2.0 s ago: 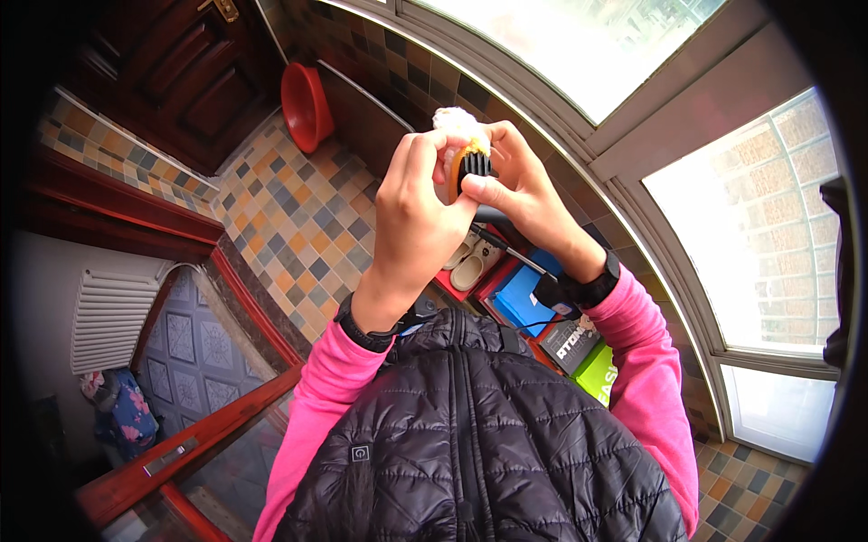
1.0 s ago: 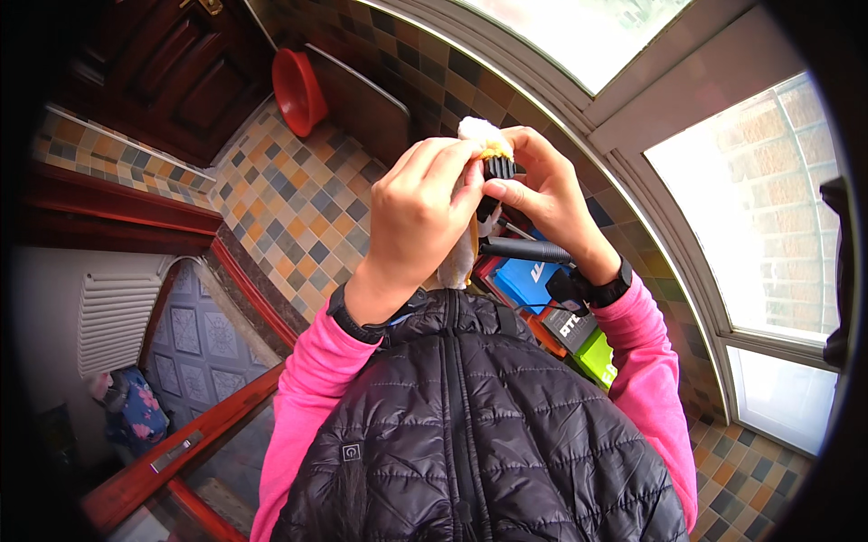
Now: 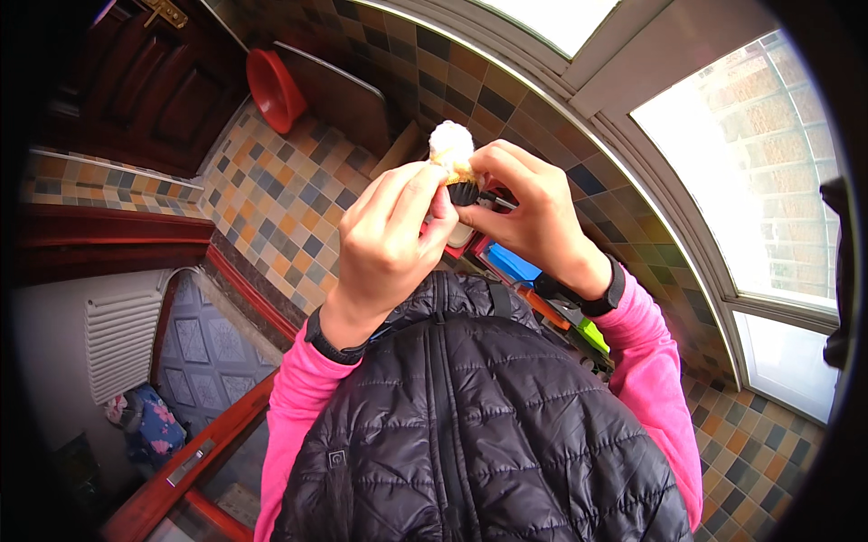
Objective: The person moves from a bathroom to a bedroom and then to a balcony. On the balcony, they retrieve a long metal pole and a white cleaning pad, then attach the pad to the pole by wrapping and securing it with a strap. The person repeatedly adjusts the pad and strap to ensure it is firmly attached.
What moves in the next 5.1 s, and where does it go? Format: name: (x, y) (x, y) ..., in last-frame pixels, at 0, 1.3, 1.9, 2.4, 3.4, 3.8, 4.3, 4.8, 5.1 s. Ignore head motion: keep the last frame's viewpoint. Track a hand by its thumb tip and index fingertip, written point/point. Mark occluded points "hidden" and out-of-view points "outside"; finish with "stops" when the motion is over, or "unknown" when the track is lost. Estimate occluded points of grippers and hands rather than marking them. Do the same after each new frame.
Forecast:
black T-handled window washer with white pad: (457, 172) (442, 171) (450, 168) (429, 175) (410, 219) (410, 202) (418, 180) (417, 172) (421, 181)
left hand: (431, 190)/(439, 169) (455, 191)/(432, 169) (458, 194)/(436, 140) (442, 176)/(406, 145) (385, 221)/(368, 198) (382, 195)/(367, 175) (392, 153)/(381, 139) (394, 171)/(374, 128) (396, 155)/(383, 130)
right hand: (461, 207)/(473, 175) (443, 195)/(462, 179) (444, 191)/(465, 157) (449, 194)/(461, 147) (499, 259)/(481, 228) (487, 255)/(477, 222) (491, 241)/(481, 206) (486, 240)/(479, 207) (483, 249)/(477, 214)

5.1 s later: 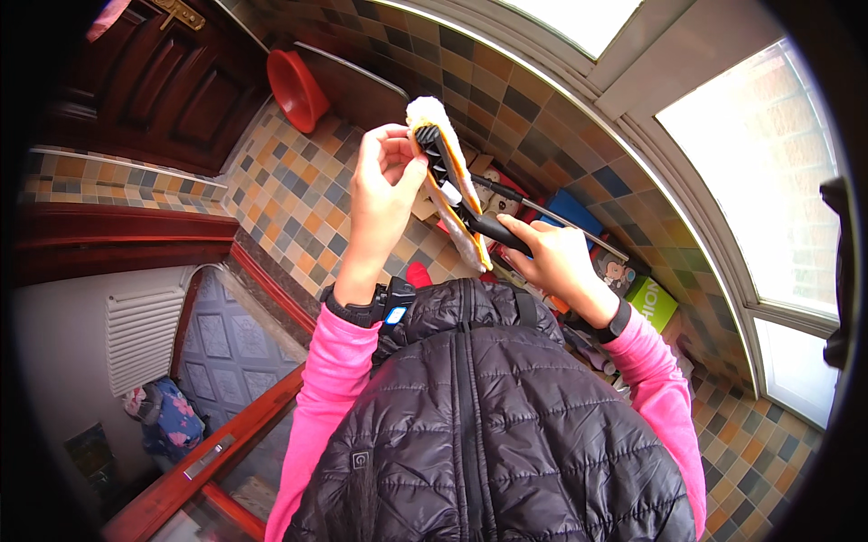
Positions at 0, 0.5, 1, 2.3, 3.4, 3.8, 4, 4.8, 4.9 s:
black T-handled window washer with white pad: (449, 184) (460, 188) (459, 195) (489, 126) (512, 131) (507, 128) (512, 133) (503, 121) (500, 126)
left hand: (424, 159)/(411, 134) (436, 155)/(421, 132) (423, 142)/(423, 127) (428, 167)/(406, 126) (394, 204)/(377, 170) (386, 204)/(371, 165) (376, 203)/(358, 165) (508, 154)/(493, 92) (490, 157)/(463, 89)
right hand: (511, 253)/(505, 218) (512, 257)/(505, 221) (515, 265)/(509, 231) (546, 205)/(538, 163) (557, 202)/(564, 167) (534, 208)/(540, 168) (511, 221)/(524, 178) (478, 236)/(490, 193) (481, 233)/(496, 188)

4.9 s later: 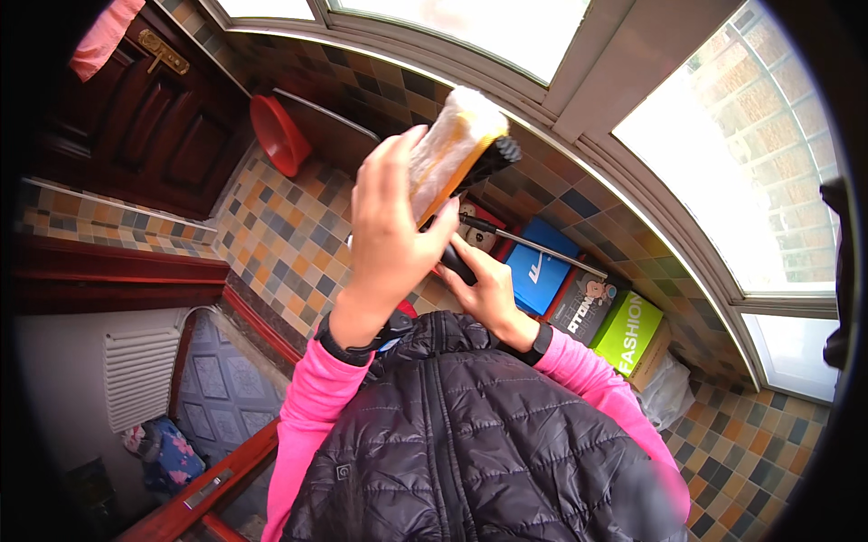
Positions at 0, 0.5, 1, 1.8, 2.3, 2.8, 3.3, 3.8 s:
black T-handled window washer with white pad: (445, 169) (451, 160) (444, 162) (419, 180) (417, 181) (410, 198) (410, 220) (412, 221)
left hand: (433, 201)/(401, 143) (316, 211)/(341, 204) (314, 207)/(332, 200) (408, 166)/(399, 124) (391, 181)/(393, 135) (382, 162)/(388, 133) (367, 169)/(370, 153) (371, 173)/(368, 153)
right hand: (442, 269)/(451, 226) (457, 242)/(467, 205) (447, 250)/(460, 208) (450, 273)/(448, 233) (466, 263)/(460, 223) (484, 270)/(468, 231) (486, 282)/(467, 246) (489, 282)/(471, 246)

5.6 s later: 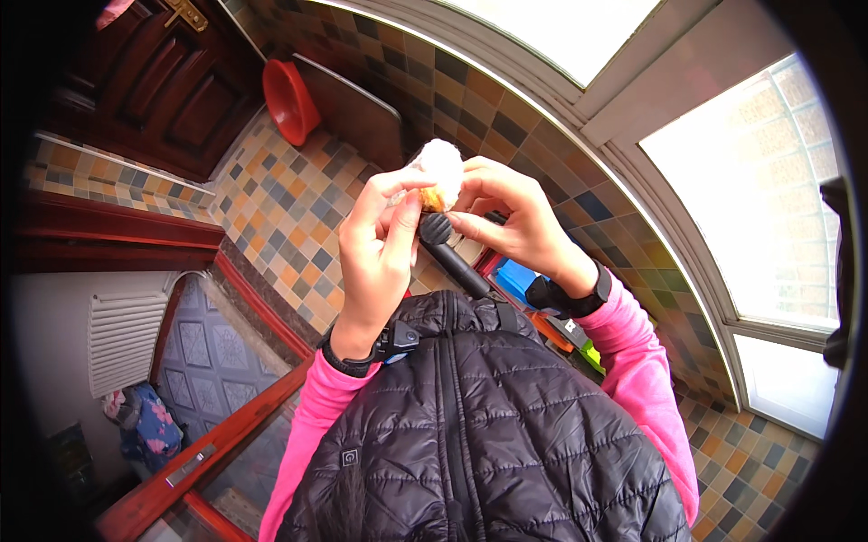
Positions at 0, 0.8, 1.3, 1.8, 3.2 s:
black T-handled window washer with white pad: (435, 199) (427, 201) (421, 203) (407, 202) (402, 205)
left hand: (414, 192)/(424, 176) (411, 221)/(438, 212) (435, 240)/(432, 209) (425, 241)/(422, 209) (438, 227)/(379, 193)
right hand: (448, 224)/(444, 191) (437, 196)/(434, 197) (443, 202)/(434, 197) (416, 220)/(421, 187) (434, 199)/(408, 179)

